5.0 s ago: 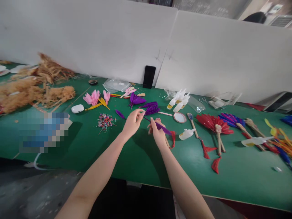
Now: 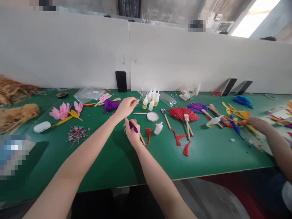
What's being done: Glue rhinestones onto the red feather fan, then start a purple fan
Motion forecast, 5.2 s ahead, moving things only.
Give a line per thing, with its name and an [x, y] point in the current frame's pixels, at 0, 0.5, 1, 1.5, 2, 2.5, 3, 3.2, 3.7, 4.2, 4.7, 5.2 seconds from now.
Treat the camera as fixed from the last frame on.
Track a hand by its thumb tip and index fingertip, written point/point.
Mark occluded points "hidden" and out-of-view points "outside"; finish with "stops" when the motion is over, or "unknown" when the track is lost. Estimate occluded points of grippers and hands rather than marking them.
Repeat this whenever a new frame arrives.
purple feather: [133, 127] [126, 132] [121, 131] [120, 132] [122, 130] [118, 131] [113, 132] [77, 121] [118, 155] [101, 134] [119, 155] [126, 153]
wooden fan handle with red tassel: [142, 139] [142, 139] [142, 139] [142, 139] [142, 139] [142, 139] [133, 136] [133, 141] [135, 143] [135, 143] [134, 144] [138, 143]
left hand: [138, 103]/[138, 105] [112, 120]/[112, 127] [106, 124]/[106, 128] [100, 122]/[100, 126] [81, 128]/[75, 133] [102, 132]/[101, 139] [113, 146]/[115, 153] [87, 131]/[92, 136] [104, 166]/[112, 155] [98, 153]/[104, 145] [102, 159]/[108, 148] [114, 161]/[122, 153]
right hand: [126, 120]/[126, 128] [115, 125]/[115, 133] [113, 124]/[111, 134] [112, 125]/[112, 134] [112, 125]/[116, 135] [115, 125]/[120, 132] [136, 140]/[137, 139] [136, 145]/[138, 139] [137, 148]/[138, 140] [136, 148]/[138, 140] [136, 148]/[138, 141] [139, 148]/[141, 140]

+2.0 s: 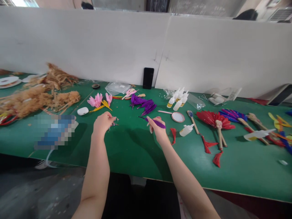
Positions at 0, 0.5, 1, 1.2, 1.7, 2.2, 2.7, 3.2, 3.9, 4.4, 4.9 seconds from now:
purple feather: [157, 123] [152, 124] [148, 124] [116, 108] [150, 147] [134, 123] [150, 147] [157, 146] [184, 161] [161, 120] hidden
wooden fan handle with red tassel: [160, 121] [160, 121] [163, 131] [163, 135] [164, 138] [164, 138] [164, 139] [167, 138] [177, 139] [177, 139] [177, 143]
left hand: [116, 116]/[112, 118] [138, 121]/[136, 128] [148, 136]/[148, 144] [123, 118]/[126, 124] [138, 153]/[143, 145] [131, 141]/[135, 134] [135, 147]/[139, 138] [147, 150]/[152, 145] [167, 158]/[166, 161] [163, 143]/[164, 149] unknown
right hand: [148, 117]/[150, 127] [151, 117]/[152, 125] [164, 136]/[166, 135] [165, 140]/[166, 135] [165, 144]/[166, 136] [165, 143]/[166, 136] [165, 143]/[166, 137] [168, 144]/[169, 137] [177, 143]/[180, 137] stops

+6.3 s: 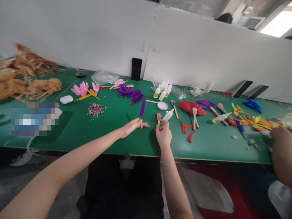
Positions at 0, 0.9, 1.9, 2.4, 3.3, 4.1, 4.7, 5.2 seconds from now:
purple feather: [143, 108] [111, 96] [107, 99] [104, 100] [112, 117] [71, 107] [72, 110] [75, 109]
wooden fan handle with red tassel: [159, 123] [120, 131] stops
left hand: [147, 124]/[144, 132] [112, 106]/[112, 110] [109, 107]/[109, 110] [107, 106]/[107, 109] [112, 130]/[113, 137] [85, 120]/[88, 125] [85, 122]/[88, 127] [88, 121]/[90, 127]
right hand: [158, 126]/[161, 122] [129, 112]/[126, 120] [114, 116]/[118, 125] [110, 114]/[109, 120] [103, 109]/[102, 109] [117, 146]/[114, 135] [113, 151]/[110, 138] [107, 118]/[105, 111]

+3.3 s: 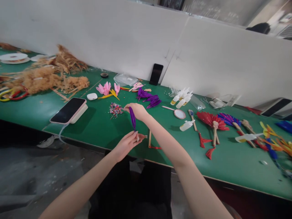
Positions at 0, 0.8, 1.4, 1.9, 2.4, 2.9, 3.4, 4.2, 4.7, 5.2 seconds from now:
purple feather: [133, 118] [101, 104] [100, 107] [103, 106] [125, 109] [135, 120] [138, 122] stops
left hand: [136, 131]/[136, 138] [114, 118]/[116, 123] [114, 120]/[115, 125] [117, 120]/[117, 125] [134, 123]/[135, 129] [138, 132]/[130, 141] [138, 97]/[129, 93] [122, 90]/[121, 90] unknown
right hand: [127, 109]/[125, 109] [137, 148]/[134, 136] [133, 152]/[131, 138] [129, 118]/[127, 111] [129, 103]/[127, 102] [151, 139]/[147, 129] [163, 131]/[162, 122] [165, 129]/[164, 121] [163, 127]/[162, 119] [163, 127]/[161, 119]

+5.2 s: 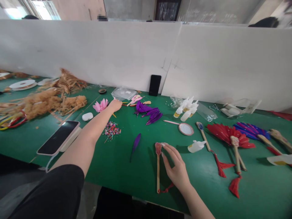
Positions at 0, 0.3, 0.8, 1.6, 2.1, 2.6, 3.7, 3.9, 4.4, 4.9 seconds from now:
right hand: [165, 156]/[162, 146] [166, 156]/[163, 146] [173, 159]/[168, 151] [172, 164]/[167, 156] [167, 163]/[164, 156] [167, 165]/[163, 159] stops

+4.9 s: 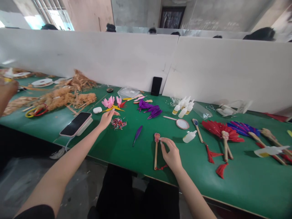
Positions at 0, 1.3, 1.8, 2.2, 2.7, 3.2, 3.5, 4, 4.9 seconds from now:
left hand: [115, 110]/[119, 115] [118, 101]/[117, 109] [126, 105]/[121, 113] [125, 105]/[119, 112] [133, 120]/[134, 117] [118, 113]/[120, 110] [108, 122]/[108, 119] [101, 108]/[110, 102] [104, 121]/[118, 118]
right hand: [163, 144]/[159, 141] [163, 143]/[159, 140] [162, 143]/[159, 140] [163, 143]/[159, 140] [163, 144]/[159, 141] [163, 144]/[160, 141] [164, 143]/[161, 140] [162, 142]/[160, 133] [109, 129]/[108, 119]

